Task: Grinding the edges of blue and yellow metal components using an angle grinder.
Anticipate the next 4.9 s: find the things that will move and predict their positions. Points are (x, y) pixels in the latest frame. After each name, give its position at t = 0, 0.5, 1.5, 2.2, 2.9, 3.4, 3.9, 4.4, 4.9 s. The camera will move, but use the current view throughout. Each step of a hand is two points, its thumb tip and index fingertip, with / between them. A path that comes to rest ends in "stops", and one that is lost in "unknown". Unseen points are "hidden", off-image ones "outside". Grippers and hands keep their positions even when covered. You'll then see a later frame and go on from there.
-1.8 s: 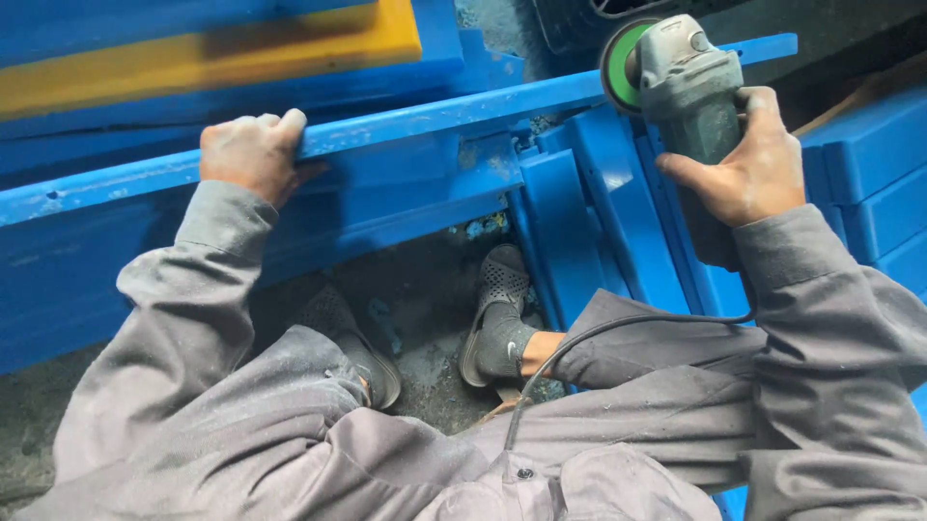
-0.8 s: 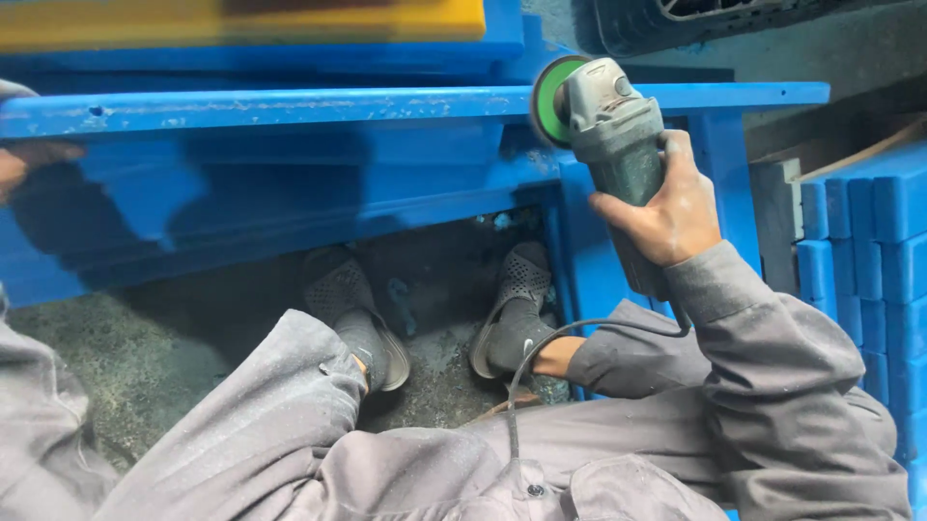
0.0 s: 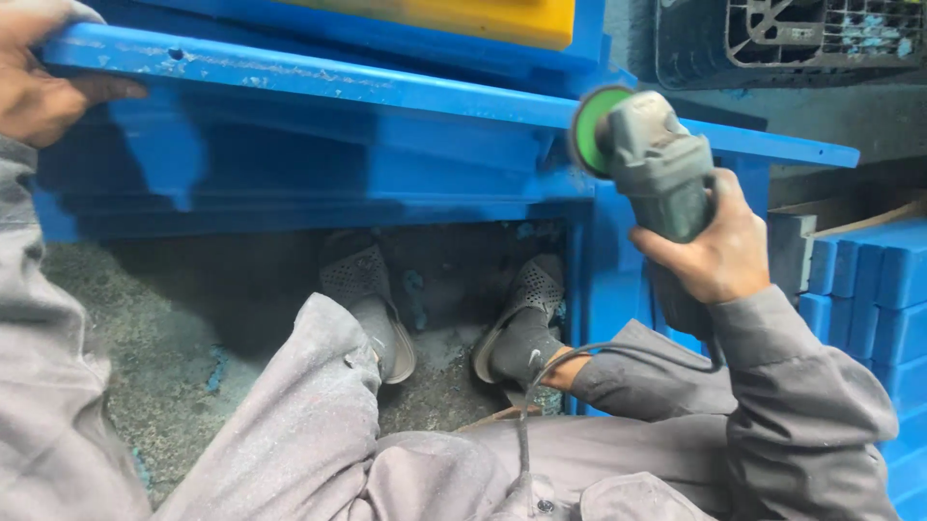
angle grinder with green disc: (663, 181) (572, 163) (560, 183) (213, 160) (163, 129) (521, 200) (143, 88) (676, 199) (877, 381)
long blue plank: (442, 111) (460, 113) (438, 129) (401, 162) (386, 176) (408, 125) (458, 135) (472, 123) (532, 140)
left hand: (139, 85)/(110, 71) (152, 89)/(110, 52) (148, 116)/(108, 79) (172, 127)/(120, 75) (160, 124)/(117, 84) (180, 116)/(153, 78) (159, 119)/(106, 65) (166, 102)/(112, 57) (498, 164)/(515, 89)
right hand: (635, 236)/(687, 181) (560, 220)/(618, 145) (543, 243)/(581, 170) (256, 243)/(249, 128) (221, 215)/(207, 97) (499, 255)/(540, 190) (226, 183)/(211, 57) (642, 238)/(692, 203) outside/(904, 360)

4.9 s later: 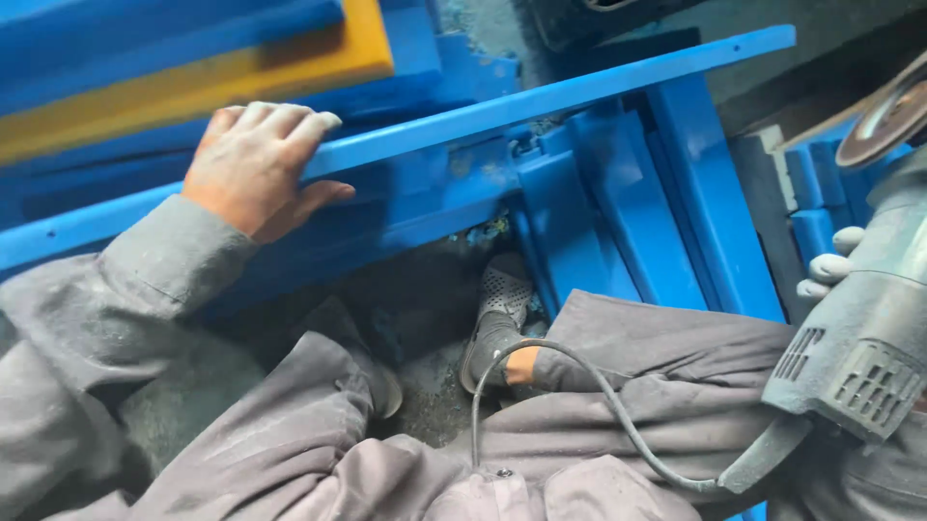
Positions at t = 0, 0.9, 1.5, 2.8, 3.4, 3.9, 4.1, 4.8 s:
angle grinder with green disc: (884, 275) (900, 271) outside outside (903, 272) outside (880, 254) (472, 149)
long blue plank: (369, 159) (426, 129) (496, 89) (352, 145) (387, 152) (377, 117) (364, 131) (341, 145)
left hand: (346, 193)/(327, 120) (530, 113)/(583, 71) (562, 56)/outside (234, 137)/(143, 170) (402, 182)/(373, 84) (347, 164)/(343, 90) (354, 156)/(333, 118) (365, 157)/(332, 128)
right hand: outside/(909, 243) outside/(837, 238) outside/(866, 245) outside/(861, 234) outside/(842, 243) outside/(845, 248) (901, 262)/(837, 234) (479, 217)/(518, 137)

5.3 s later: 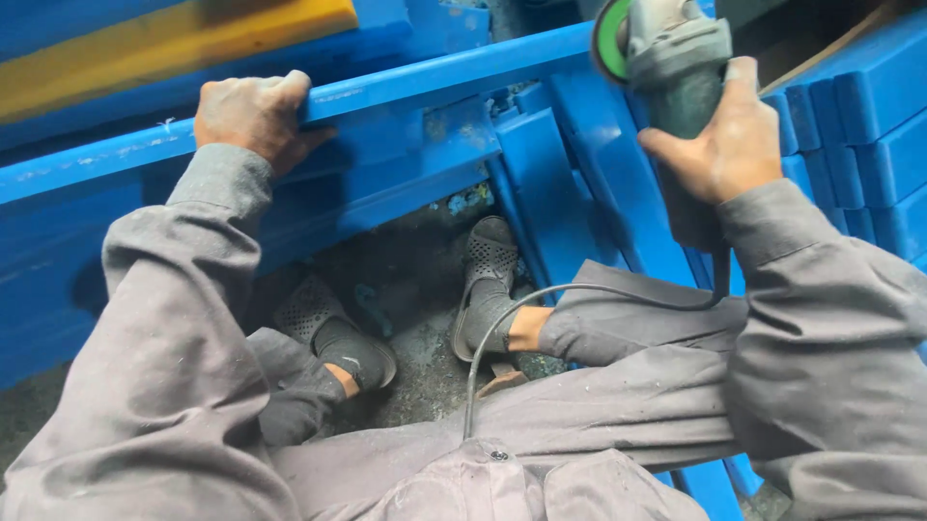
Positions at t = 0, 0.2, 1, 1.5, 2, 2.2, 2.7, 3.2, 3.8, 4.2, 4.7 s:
angle grinder with green disc: (681, 80) (748, 73) (702, 68) (830, 67) (729, 85) (698, 78) (662, 98) (557, 126) (420, 147) (630, 120) (351, 168)
long blue plank: (340, 113) (352, 109) (362, 99) (343, 111) (367, 133) (361, 127) (368, 117) (369, 130) (358, 131) (357, 130) (389, 126)
left hand: (334, 133)/(297, 106) (336, 134)/(294, 105) (354, 126)/(314, 104) (324, 135)/(290, 102) (338, 152)/(293, 124) (300, 163)/(261, 120) (144, 201)/(114, 155) (165, 194)/(152, 145) (168, 188)/(160, 134) (167, 185)/(154, 138) (157, 192)/(132, 143)
right hand: (643, 138)/(722, 80) (702, 121)/(791, 76) (669, 133)/(740, 60) (784, 97)/(876, 47) (691, 124)/(771, 69) (663, 124)/(737, 70) (635, 137)/(692, 94) (537, 173)/(589, 114) (425, 217)/(449, 128) (599, 157)/(656, 120) (368, 231)/(380, 141)

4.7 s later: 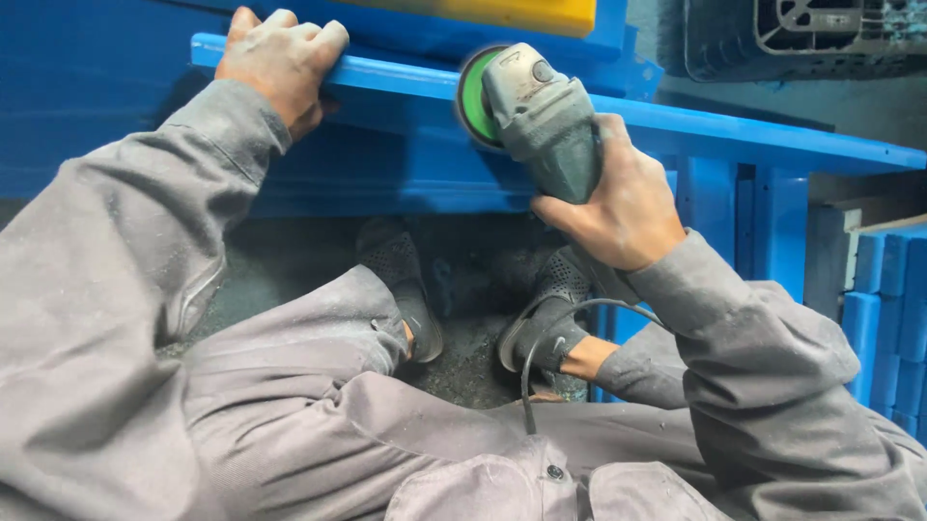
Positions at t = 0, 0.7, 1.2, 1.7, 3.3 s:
angle grinder with green disc: (552, 140) (557, 162) (304, 116) (295, 102) outside
long blue plank: (558, 116) (470, 117) (461, 128) (450, 136) (567, 111)
left hand: (325, 105)/(330, 52) (271, 111)/(230, 67) (267, 109)/(230, 71) (279, 116)/(232, 65) (615, 151)/(633, 114)
right hand: (543, 203)/(589, 124) (542, 215)/(588, 149) (324, 189)/(338, 88) (309, 169)/(331, 71) outside

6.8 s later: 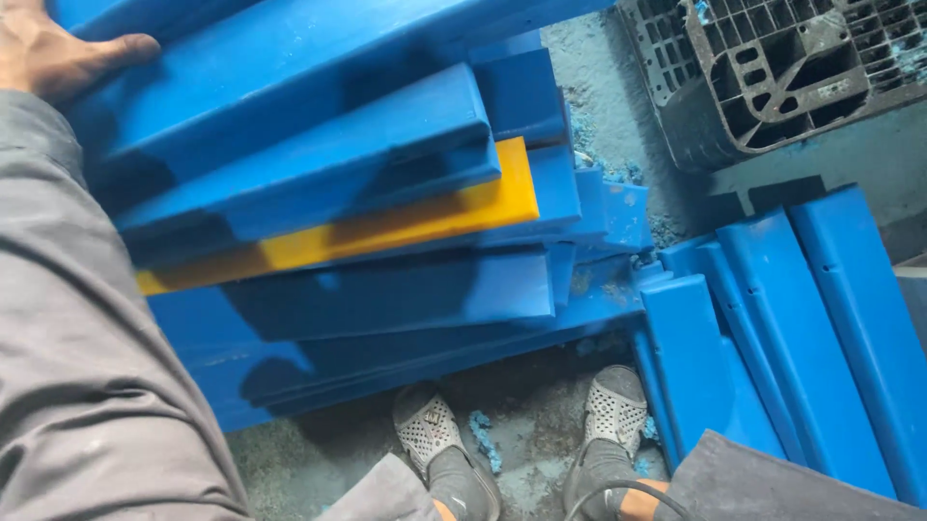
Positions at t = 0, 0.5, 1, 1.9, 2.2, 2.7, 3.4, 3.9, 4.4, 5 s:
angle grinder with green disc: hidden hidden outside (606, 377) (784, 358) (579, 339) (816, 325) (872, 319) (921, 400) (778, 353)
long blue plank: (159, 36) (297, 179) (366, 324) (368, 337) (366, 331) (363, 339) (396, 311) (395, 308) (345, 340) (433, 293)
left hand: (151, 56)/(67, 2) (274, 225)/(260, 166) (354, 346)/(353, 324) (361, 347)/(346, 329) (363, 346)/(347, 327) (356, 349)/(336, 335) (380, 338)/(357, 319) (378, 339)/(354, 321) (285, 391)/(246, 379) (278, 383)/(232, 364)

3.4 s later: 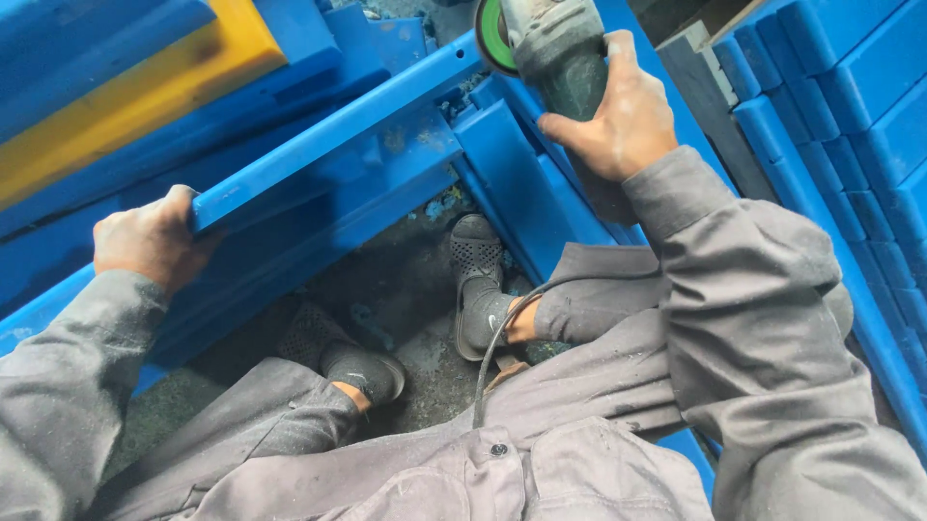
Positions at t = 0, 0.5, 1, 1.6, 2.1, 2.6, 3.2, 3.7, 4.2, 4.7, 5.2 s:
angle grinder with green disc: (562, 58) (602, 41) (628, 70) (528, 79) (306, 203) (241, 227) (281, 185) (155, 302) outside outside (198, 304)
long blue plank: (232, 203) (231, 202) (191, 250) (270, 180) (250, 198) (231, 216) (232, 206) (216, 238) (174, 284) (175, 309) (163, 299)
left hand: (224, 234)/(189, 217) (224, 237)/(188, 222) (137, 314)/(83, 311) (131, 314)/(63, 304) (91, 312)/(44, 326) (103, 308)/(55, 326) (122, 321)/(56, 336) (7, 407)/outside (36, 403)/outside (31, 409)/outside (45, 404)/outside
right hand: (555, 116)/(619, 40) (576, 87)/(647, 7) (589, 125)/(655, 62) (514, 142)/(561, 75) (333, 256)/(328, 174) (287, 279)/(267, 196) (316, 243)/(317, 163) (197, 354)/(157, 274) (66, 456)/outside (18, 504)/outside (222, 348)/(193, 273)

